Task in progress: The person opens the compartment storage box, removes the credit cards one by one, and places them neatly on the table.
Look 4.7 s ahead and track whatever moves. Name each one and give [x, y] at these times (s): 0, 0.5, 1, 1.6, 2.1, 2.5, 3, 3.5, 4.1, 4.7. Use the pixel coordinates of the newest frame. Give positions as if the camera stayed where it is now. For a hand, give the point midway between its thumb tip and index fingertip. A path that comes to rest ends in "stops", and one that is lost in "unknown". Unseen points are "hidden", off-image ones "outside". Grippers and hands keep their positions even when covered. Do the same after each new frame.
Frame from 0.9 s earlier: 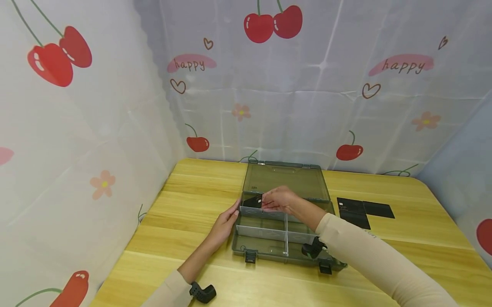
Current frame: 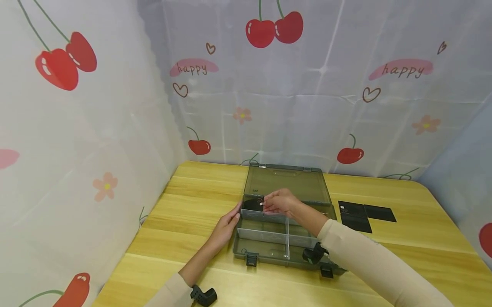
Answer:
black credit card: [254, 203] [256, 202] [260, 201] [265, 202] [271, 203] [276, 205] [281, 206] [289, 206] [300, 209] [311, 211]
right hand: [265, 202] [269, 200] [274, 197] [279, 200] [286, 200] [291, 201] [297, 201] [305, 201] [316, 204] [326, 208]

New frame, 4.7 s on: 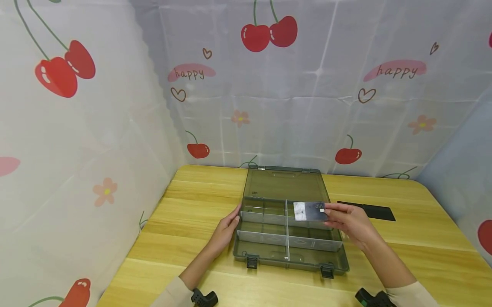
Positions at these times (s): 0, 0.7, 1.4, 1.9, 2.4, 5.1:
black credit card: [310, 211] [327, 210] [347, 210] [358, 213] [371, 216] hidden
right hand: [325, 209] [343, 208] [362, 210] [374, 213] [386, 219] unknown

